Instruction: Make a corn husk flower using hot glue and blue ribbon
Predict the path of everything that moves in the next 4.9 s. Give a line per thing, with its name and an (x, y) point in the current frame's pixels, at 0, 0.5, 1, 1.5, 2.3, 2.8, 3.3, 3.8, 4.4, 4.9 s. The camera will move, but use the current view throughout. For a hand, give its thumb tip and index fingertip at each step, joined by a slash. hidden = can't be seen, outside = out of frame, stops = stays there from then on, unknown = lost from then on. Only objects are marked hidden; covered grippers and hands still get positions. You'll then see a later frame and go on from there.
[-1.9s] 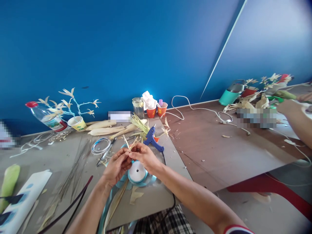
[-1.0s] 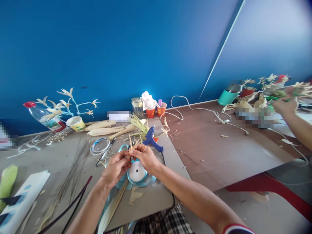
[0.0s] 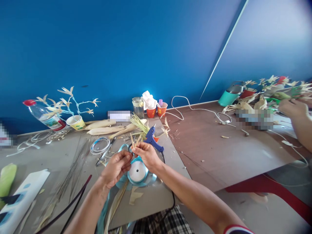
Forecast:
small corn husk flower: (134, 145) (132, 147) (132, 147) (130, 148) (130, 150) (128, 146) (121, 143) (127, 150) (133, 157) (134, 158)
left hand: (132, 155)/(129, 159) (132, 155)/(128, 159) (131, 156)/(128, 158) (133, 156)/(129, 159) (132, 156)/(129, 159) (128, 153)/(127, 152) (122, 149)/(126, 149) (128, 152)/(129, 156) (133, 159)/(136, 162) (133, 161)/(136, 163)
right hand: (132, 149)/(135, 152) (130, 152)/(134, 153) (131, 151)/(135, 153) (130, 153)/(132, 154) (130, 154)/(131, 155) (131, 154)/(129, 147) (140, 142)/(138, 139) (137, 143)/(134, 144) (133, 152)/(136, 156) (135, 154)/(138, 156)

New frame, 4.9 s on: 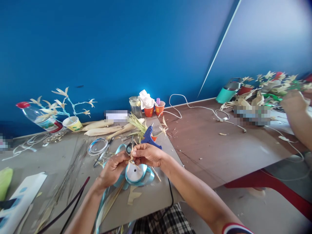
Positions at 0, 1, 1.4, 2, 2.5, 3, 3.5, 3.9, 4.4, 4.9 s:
small corn husk flower: (132, 158) (130, 157) (131, 156) (133, 156) (136, 160) (136, 160) (135, 159) (130, 151) (129, 150) (126, 148)
left hand: (131, 161)/(133, 163) (129, 158)/(132, 161) (129, 157)/(132, 159) (130, 158)/(133, 159) (132, 162)/(137, 163) (133, 163)/(139, 165) (134, 164)/(141, 166) (127, 155)/(131, 155) stops
right hand: (132, 154)/(135, 156) (131, 153)/(133, 154) (131, 153)/(131, 153) (136, 151)/(134, 152) (136, 153)/(135, 154) (132, 154)/(132, 155) (132, 155)/(132, 156) (135, 145)/(132, 142) (131, 152)/(130, 150) (128, 156)/(127, 151)

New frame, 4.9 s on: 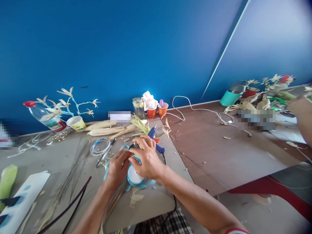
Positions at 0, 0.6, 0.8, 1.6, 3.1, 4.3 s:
small corn husk flower: (130, 150) (132, 152) (133, 154) (133, 157) (124, 152) (123, 152)
left hand: (129, 157)/(133, 156) (133, 157)/(135, 159) (134, 158)/(135, 161) (132, 160)/(132, 164) (127, 153)/(126, 157) (127, 154)/(126, 156)
right hand: (132, 158)/(130, 152) (135, 148)/(136, 148) (136, 147)/(140, 150) (134, 148)/(138, 152) (137, 147)/(133, 157) (141, 141)/(140, 144)

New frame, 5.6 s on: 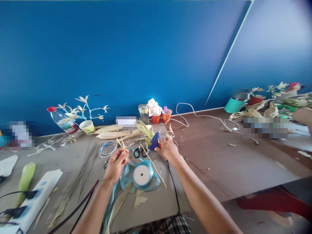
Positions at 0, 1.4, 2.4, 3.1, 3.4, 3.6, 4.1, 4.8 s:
small corn husk flower: (122, 146) (127, 155) (123, 152) stops
blue hot glue gun: (155, 141) (152, 144) (150, 153) (149, 155) (148, 155) (148, 155) (148, 156) (147, 160)
left hand: (125, 152)/(127, 152) (128, 159)/(126, 162) (125, 158)/(124, 160) stops
right hand: (157, 148)/(162, 143) (153, 157)/(147, 152) (153, 168)/(152, 161) (151, 170)/(154, 161) (149, 169)/(154, 161) (149, 168)/(154, 161) (149, 171)/(155, 161) (148, 174)/(153, 162)

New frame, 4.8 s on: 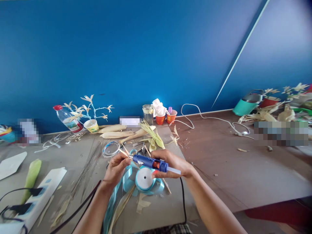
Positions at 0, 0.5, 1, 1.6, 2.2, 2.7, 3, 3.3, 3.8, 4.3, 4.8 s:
small corn husk flower: (126, 153) (125, 153) (124, 154) (124, 154) (124, 154) (125, 154) (125, 154) (124, 154) (125, 148) stops
blue hot glue gun: (152, 163) (150, 167) (149, 169) (152, 169) (150, 169) (152, 168) (152, 168) (153, 168) (157, 154) (156, 144) (160, 140)
left hand: (129, 160)/(127, 161) (128, 159)/(126, 163) (127, 160)/(126, 163) (125, 161)/(124, 164) (126, 161)/(124, 163) (127, 160)/(125, 163) (127, 161)/(125, 163) (126, 160)/(124, 162) (123, 153)/(129, 154) (122, 149)/(130, 151) (124, 150)/(130, 149)
right hand: (152, 179)/(158, 166) (149, 180)/(154, 167) (148, 183)/(153, 170) (152, 184)/(155, 170) (149, 183)/(155, 169) (151, 182)/(155, 169) (150, 182)/(155, 169) (152, 182)/(157, 168) (156, 168)/(160, 159) (154, 151)/(160, 149) (160, 146)/(165, 141)

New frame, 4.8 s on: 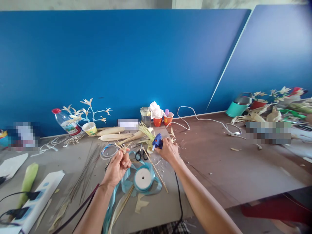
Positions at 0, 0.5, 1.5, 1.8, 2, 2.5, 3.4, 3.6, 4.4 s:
small corn husk flower: (123, 149) (123, 151) (123, 147) (123, 146) (122, 146) (120, 147) (122, 149) (122, 147) (128, 153)
left hand: (122, 152)/(129, 150) (124, 155)/(126, 155) (123, 151)/(127, 150) (122, 151)/(125, 151) (122, 151)/(124, 151) (123, 151)/(123, 151) (124, 154)/(124, 154) (123, 155)/(123, 157) (130, 158)/(129, 160)
right hand: (157, 147)/(162, 143) (157, 149)/(163, 145) (157, 152)/(163, 143) (157, 144)/(161, 134) (153, 147)/(155, 138) (150, 159)/(151, 161) (148, 158)/(150, 161) (148, 158)/(150, 161) (144, 161)/(143, 161)

